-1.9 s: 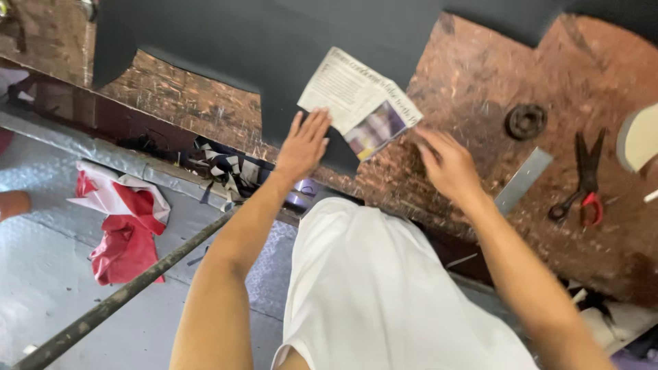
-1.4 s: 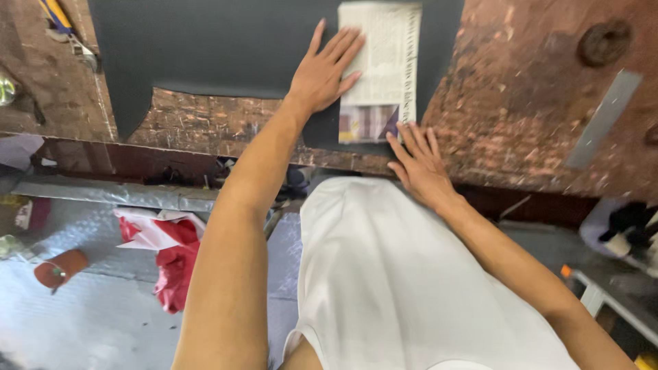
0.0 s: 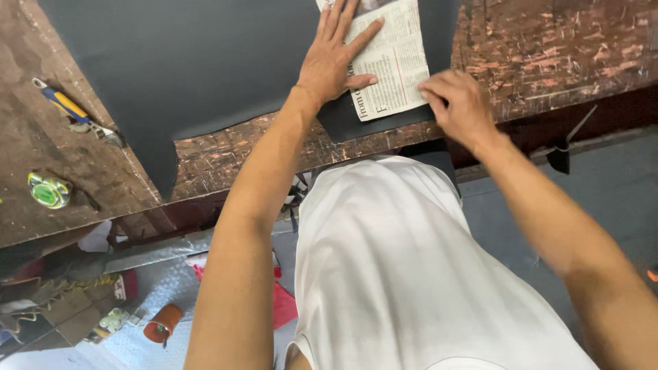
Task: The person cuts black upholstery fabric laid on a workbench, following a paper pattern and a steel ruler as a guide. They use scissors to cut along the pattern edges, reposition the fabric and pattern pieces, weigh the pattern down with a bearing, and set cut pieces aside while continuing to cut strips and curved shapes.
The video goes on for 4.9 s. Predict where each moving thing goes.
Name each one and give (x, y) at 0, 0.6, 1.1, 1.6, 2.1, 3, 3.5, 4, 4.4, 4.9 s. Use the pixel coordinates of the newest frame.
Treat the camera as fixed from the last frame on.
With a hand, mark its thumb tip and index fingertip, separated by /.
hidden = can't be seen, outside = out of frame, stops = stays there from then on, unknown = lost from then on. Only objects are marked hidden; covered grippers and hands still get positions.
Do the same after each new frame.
newspaper pattern piece: (380, 46) (385, 56) (391, 53) (394, 55) (394, 59) (395, 59) (395, 56) (392, 34) stops
short flat steel bar: hidden hidden hidden hidden hidden hidden hidden outside outside (402, 35)
left hand: (373, 82)/(378, 18) (367, 131)/(381, 55) (371, 129)/(380, 42) (366, 129)/(379, 41) (366, 131)/(381, 42) (367, 132)/(382, 42) (368, 130)/(383, 41) (368, 129)/(385, 37) (373, 128)/(390, 35) (372, 127)/(377, 28)
right hand: (424, 98)/(419, 84) (431, 110)/(426, 73) (435, 106)/(462, 39) (436, 107)/(462, 43) (436, 109)/(461, 44) (436, 110)/(462, 44) (445, 101)/(470, 35) outside (617, 2)/outside (403, 62)/(419, 45)

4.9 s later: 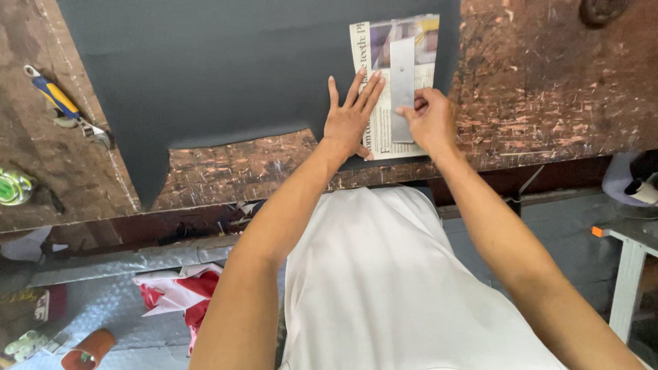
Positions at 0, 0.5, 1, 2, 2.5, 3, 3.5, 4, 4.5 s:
long tan ruler: hidden hidden outside outside outside outside (230, 35) (286, 8) outside
left hand: (364, 163)/(380, 79) (370, 163)/(376, 84) (392, 2)/outside outside outside (308, 6)/(293, 7) (310, 11)/outside (326, 29)/(307, 4) (355, 46)/(319, 8)
right hand: (398, 111)/(413, 99) (568, 91)/(576, 86) outside unknown

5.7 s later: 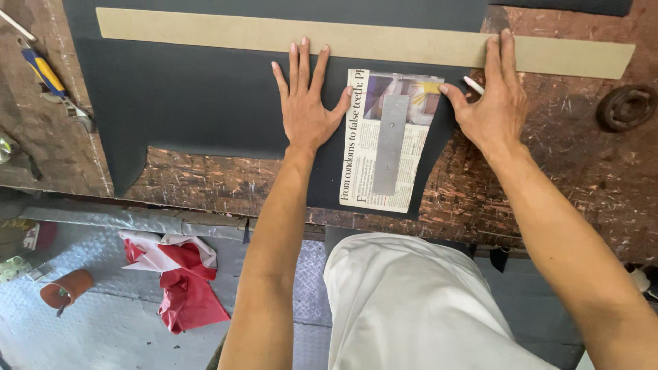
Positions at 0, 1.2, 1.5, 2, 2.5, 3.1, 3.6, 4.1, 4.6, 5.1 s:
long tan ruler: (368, 42) (370, 41) (370, 42) (372, 39) (373, 39) (364, 36) (377, 37) (371, 39) (361, 40) (351, 40)
white marking pen: (476, 86) (478, 85) (478, 85) (478, 84) (479, 84) (527, 65) (520, 71) (518, 73) (518, 74) (412, 64)
left hand: (348, 87)/(325, 47) (347, 81)/(326, 43) (347, 81)/(326, 43) (348, 81)/(325, 42) (348, 78)/(326, 44) (349, 73)/(326, 42) (346, 74)/(325, 43) (347, 73)/(325, 42) (346, 71)/(327, 40) (339, 43)/(315, 16)
right hand: (444, 92)/(496, 42) (443, 93)/(494, 43) (442, 94)/(494, 43) (443, 94)/(493, 45) (442, 94)/(493, 43) (494, 73)/(519, 45) (498, 76)/(517, 45) (497, 75)/(517, 44) (502, 75)/(521, 42) (437, 88)/(434, 60)

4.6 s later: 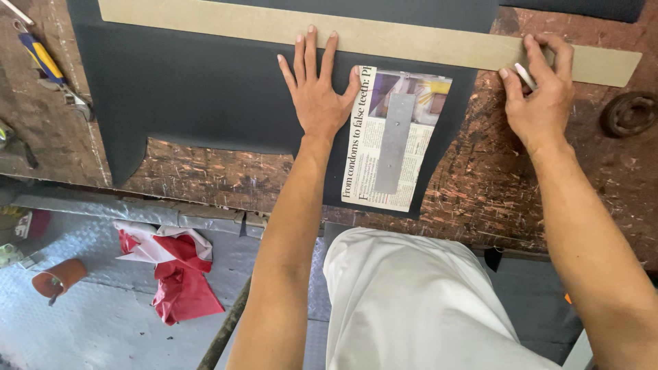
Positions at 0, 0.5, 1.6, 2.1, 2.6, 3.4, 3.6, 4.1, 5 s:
long tan ruler: (372, 37) (363, 37) (365, 37) (319, 27) outside outside outside outside outside
white marking pen: (526, 78) (429, 65) (576, 54) hidden hidden hidden hidden hidden hidden
red and black handled scissors: hidden hidden hidden hidden hidden outside (653, 221) (550, 248) (401, 251)
left hand: (353, 67)/(334, 35) (346, 38)/(323, 10) (345, 42)/(322, 10) (353, 38)/outside outside outside outside (347, 172)/(358, 153) (373, 206)/(410, 185)
right hand: (508, 77)/(529, 45) (444, 88)/(441, 60) (568, 91)/(571, 73) unknown

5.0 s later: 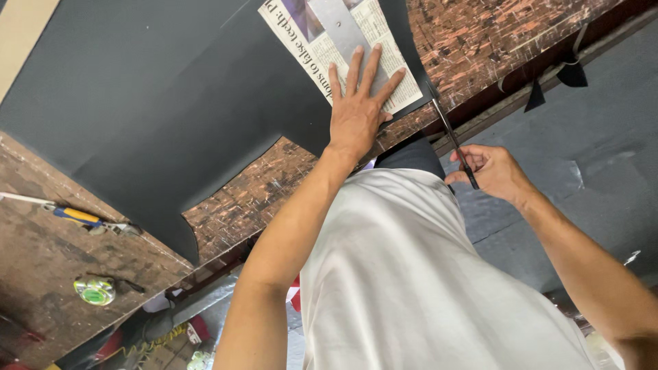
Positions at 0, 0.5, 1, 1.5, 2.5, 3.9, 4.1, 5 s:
red and black handled scissors: (452, 139) (452, 135) (450, 131) (444, 124) (433, 103) (418, 68) (414, 63) (405, 28)
left hand: (389, 120)/(404, 69) (389, 119)/(404, 68) (390, 119)/(404, 70) (389, 119)/(405, 69) (389, 121)/(400, 64) (389, 121)/(393, 58) stops
right hand: (449, 178)/(453, 162) (446, 178)/(452, 162) (445, 179)/(453, 163) (439, 170)/(447, 156) (424, 150)/(434, 140) (405, 114)/(416, 106) (404, 111)/(416, 102) (393, 78)/(403, 69)

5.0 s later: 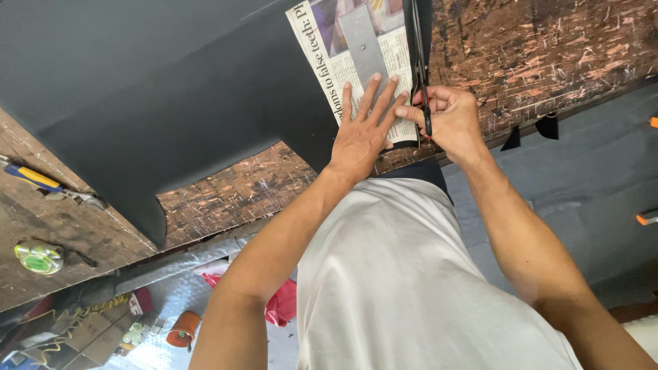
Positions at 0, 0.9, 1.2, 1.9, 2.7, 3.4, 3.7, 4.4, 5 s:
red and black handled scissors: (423, 67) (416, 38) (423, 50) (382, 203) (363, 195) (360, 193) (356, 185) (351, 163) (345, 146)
left hand: (389, 147)/(406, 92) (390, 148)/(404, 94) (393, 148)/(398, 98) (320, 158)/(348, 136) (318, 158)/(350, 142) (322, 165)/(351, 138) (324, 171)/(291, 114) (326, 171)/(282, 118) (327, 170)/(282, 116)
right hand: (401, 111)/(412, 104) (392, 75)/(407, 68) (401, 84)/(410, 75) (382, 243)/(384, 227) (353, 235)/(363, 222) (349, 233)/(360, 223) (345, 223)/(356, 213) (340, 203)/(351, 194) (336, 185)/(347, 174)

